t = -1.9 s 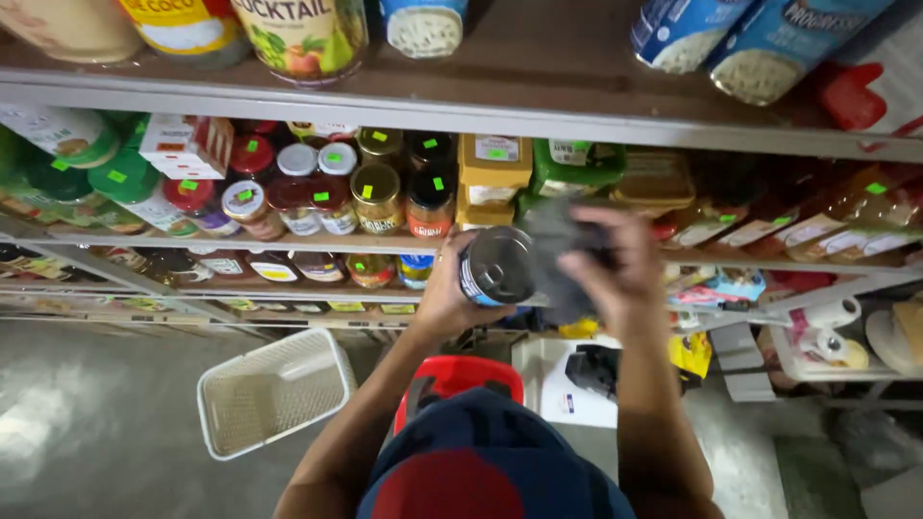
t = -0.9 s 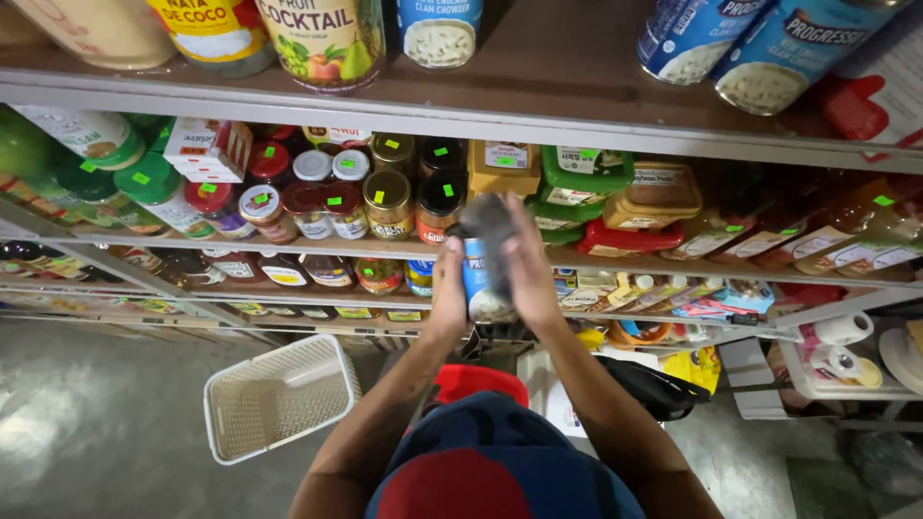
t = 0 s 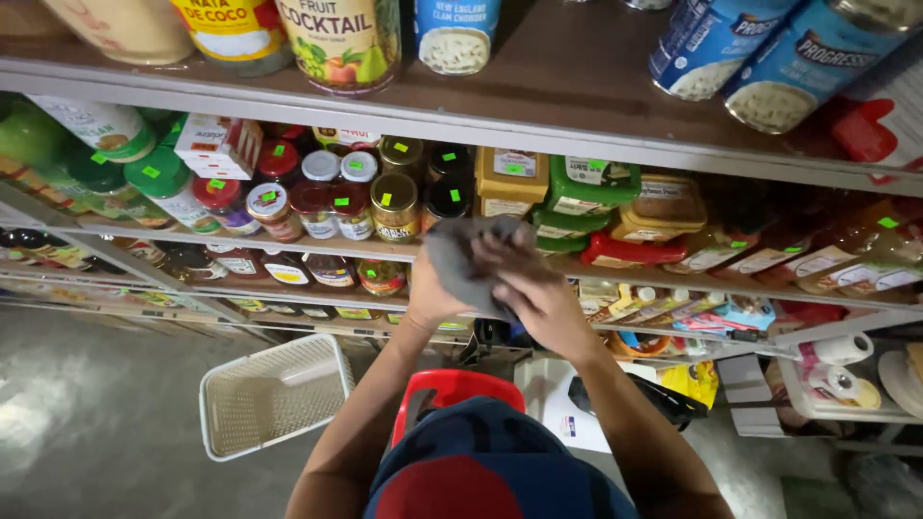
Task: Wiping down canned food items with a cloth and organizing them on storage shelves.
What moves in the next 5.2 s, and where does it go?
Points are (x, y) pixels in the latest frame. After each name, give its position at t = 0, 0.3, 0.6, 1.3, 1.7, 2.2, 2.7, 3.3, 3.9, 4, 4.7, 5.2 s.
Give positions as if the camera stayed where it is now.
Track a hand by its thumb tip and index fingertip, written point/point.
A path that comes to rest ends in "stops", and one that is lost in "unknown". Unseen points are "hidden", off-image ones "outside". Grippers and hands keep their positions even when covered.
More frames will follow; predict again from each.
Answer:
dark gray cloth: (469, 259) (467, 252) (510, 220) (486, 240) (492, 248) (488, 257) (501, 314) (514, 206) (552, 202) (549, 128) (501, 55) (538, 100)
blue Progresso soup can: (479, 269) (475, 264) (471, 258) (468, 267) (475, 272) (462, 251) (461, 247) (471, 254) outside outside outside outside
blue Progresso soup can: (456, 32) (456, 32) (456, 32) (456, 32) (456, 32) (456, 32) (456, 32) (456, 32) (456, 32) (456, 32) (456, 32) (452, 3)
left hand: (494, 298)/(463, 242) (467, 250)/(456, 220) (427, 251)/(445, 233) (503, 304)/(467, 228) (504, 305)/(475, 235) (443, 235)/(415, 215) (434, 249)/(420, 221) (457, 262)/(431, 205) (534, 68)/outside outside outside (443, 34)/(423, 41)
right hand: (488, 284)/(474, 261) (480, 285)/(479, 235) (543, 267)/(527, 254) (501, 246)/(485, 217) (507, 258)/(498, 266) (485, 239)/(489, 209) (512, 265)/(499, 251) (532, 222)/(521, 205) (496, 107)/outside outside outside (462, 46)/(498, 14)

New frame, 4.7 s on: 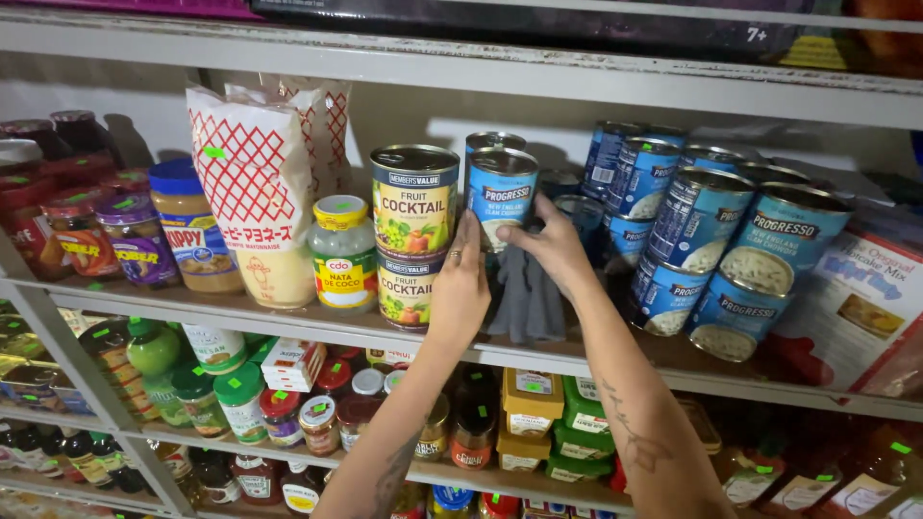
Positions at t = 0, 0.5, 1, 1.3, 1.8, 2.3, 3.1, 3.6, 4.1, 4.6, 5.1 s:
dark gray cloth: (525, 297) (552, 322) (546, 325) (540, 319) (532, 308) (525, 306) (514, 293) (510, 288) (519, 296) (513, 287) (510, 285)
blue Progresso soup can: (500, 198) (505, 201) (503, 197) (499, 188) (500, 183) (496, 180) (493, 173) (491, 174) (489, 172) (486, 167) (495, 166)
blue Progresso soup can: (492, 268) (494, 270) (493, 265) (493, 251) (498, 242) (492, 235) (490, 225) stops
left hand: (478, 262)/(474, 215) (487, 283)/(474, 287) (471, 277)/(474, 281) (469, 266)/(476, 272) (479, 252)/(483, 258) (495, 251)/(486, 251) (500, 240)/(501, 248) (503, 244)/(506, 253) (509, 235)/(510, 244) (403, 331)/(405, 332) (508, 232)/(502, 236)
right hand: (491, 237)/(518, 199) (499, 290)/(521, 271) (499, 283)/(521, 263) (507, 270)/(522, 256) (518, 255)/(523, 234) (518, 226)/(520, 248) (511, 218)/(515, 229) (512, 215)/(518, 228) (512, 211)/(511, 221) (505, 212)/(507, 222) (499, 210)/(506, 218)

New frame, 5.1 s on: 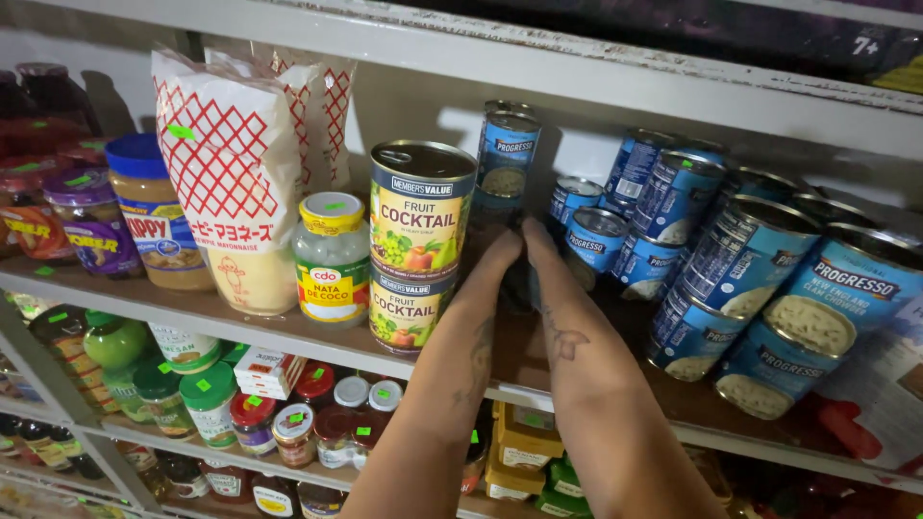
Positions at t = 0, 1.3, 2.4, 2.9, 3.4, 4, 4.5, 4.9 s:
dark gray cloth: (516, 285) (612, 306) outside outside (590, 513) (529, 514) (572, 464) (529, 496)
blue Progresso soup can: (593, 245) (592, 275) outside (527, 504) (520, 509) (517, 484) (530, 508) outside
left hand: (524, 231)/(516, 234) (574, 266)/(573, 255) outside/(512, 478) outside/(508, 474) (518, 507)/(493, 470) (506, 488)/(486, 459) outside/(498, 476) outside/(500, 489)
right hand: (512, 204)/(518, 213) (603, 259)/(599, 243) (598, 511)/(611, 473) outside (600, 493)/(610, 471) (516, 505)/(527, 467) (578, 505)/(594, 470) (521, 487)/(523, 477)

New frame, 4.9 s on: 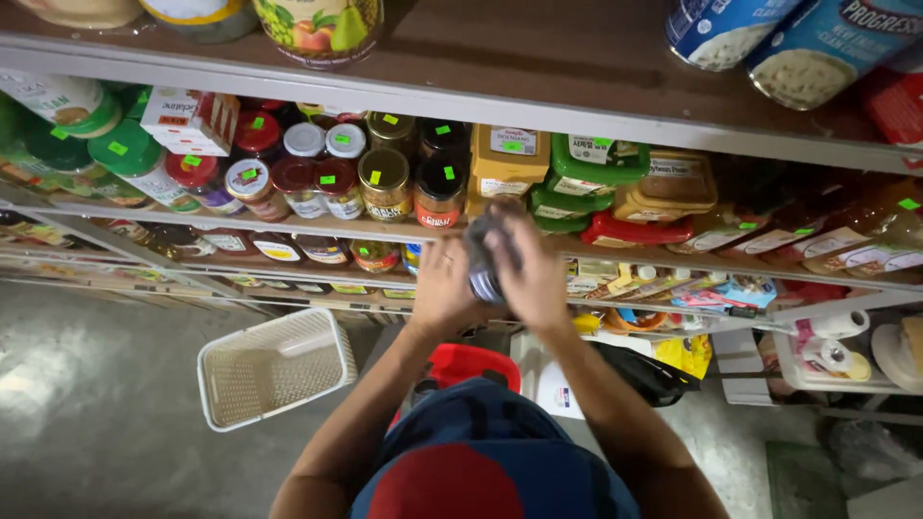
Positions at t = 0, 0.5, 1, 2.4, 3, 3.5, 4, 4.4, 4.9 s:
dark gray cloth: (493, 245) (492, 243) (508, 281) (487, 249) (512, 249) (519, 227) (521, 214) (471, 232) (568, 311)
blue Progresso soup can: (485, 274) (458, 249) (434, 224) (469, 263) (456, 253) (459, 241) (470, 254) (455, 249) (582, 150)
left hand: (506, 311)/(468, 241) (467, 247)/(408, 215) (472, 258)/(415, 186) (499, 294)/(459, 231) (480, 300)/(427, 205) (450, 241)/(405, 211) (461, 231)/(429, 201) (436, 223)/(411, 205) (554, 278)/(554, 5)
right hand: (484, 237)/(488, 228) (479, 242)/(485, 199) (516, 265)/(533, 254) (474, 254)/(482, 249) (512, 243)/(487, 241) (519, 224)/(498, 215) (527, 202)/(496, 196) (480, 224)/(475, 185) (490, 246)/(579, 123)

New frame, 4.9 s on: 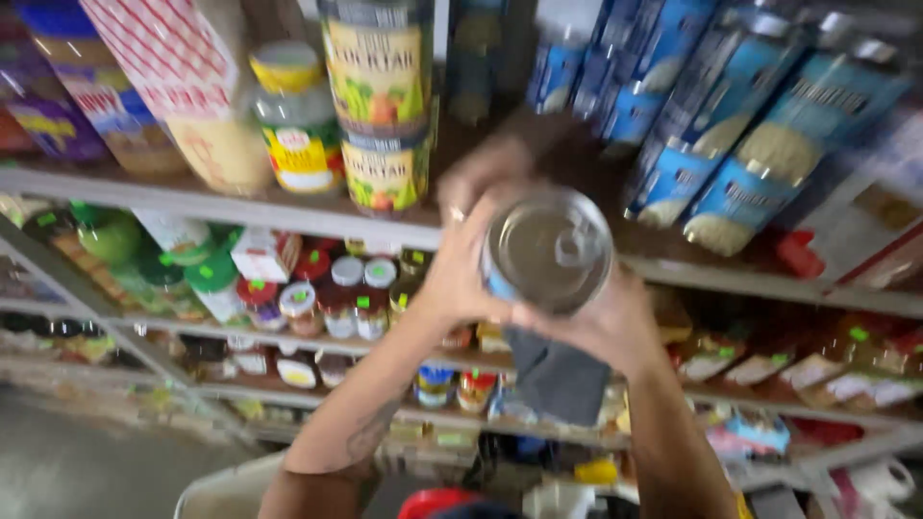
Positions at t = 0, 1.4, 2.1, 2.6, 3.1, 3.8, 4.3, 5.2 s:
dark gray cloth: (557, 375) (507, 199) (535, 188) (700, 227) (730, 274) (481, 370) (499, 377) (473, 362)
blue Progresso soup can: (545, 252) (471, 93) (485, 99) stops
blue Progresso soup can: (736, 84) (736, 84) (736, 84) (754, 69) (759, 153) (461, 379) (471, 373) (446, 360)
left hand: (539, 330)/(530, 187) (503, 115)/(481, 109) (537, 90)/(534, 83) (725, 134)/(715, 38) (684, 285)/(714, 93) (488, 404)/(460, 350) (491, 398)/(465, 341) (428, 339)/(437, 343)
right hand: (499, 326)/(554, 247) (495, 108)/(503, 105) (545, 83)/(564, 54) (718, 80)/(783, 38) (696, 211)/(784, 184) (468, 376)/(470, 341) (501, 371)/(512, 367) (454, 394)/(459, 352)

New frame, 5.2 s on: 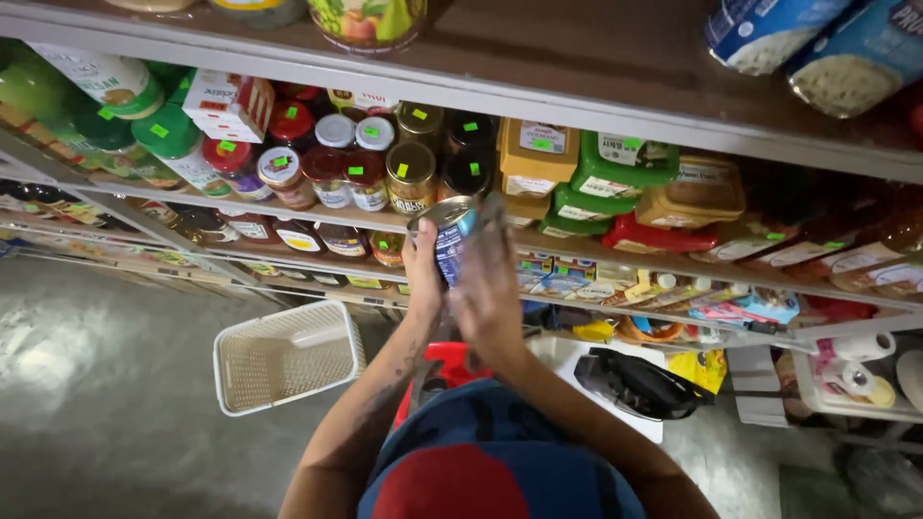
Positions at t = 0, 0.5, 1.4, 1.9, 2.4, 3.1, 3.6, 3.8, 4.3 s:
dark gray cloth: (483, 245) (492, 319) (516, 254) (472, 315) (491, 215) (503, 252) (478, 217) (473, 245) (493, 239)
blue Progresso soup can: (451, 242) (468, 240) (468, 269) (461, 243) (476, 256) (486, 266) (474, 290) (477, 275) (475, 257)
left hand: (430, 217)/(441, 220) (456, 229)/(440, 187) (479, 276)/(453, 223) (479, 298)/(430, 206) (505, 295)/(478, 220) (510, 266)/(473, 211) (469, 248)/(451, 237) (499, 274)/(477, 235) (501, 293)/(467, 222)
right hand: (460, 280)/(467, 233) (504, 247)/(500, 238) (525, 225)/(526, 200) (495, 249)/(494, 240) (485, 262)/(479, 236) (529, 229)/(526, 231) (477, 274)/(488, 262) (475, 226)/(474, 216) (488, 234)/(490, 222)

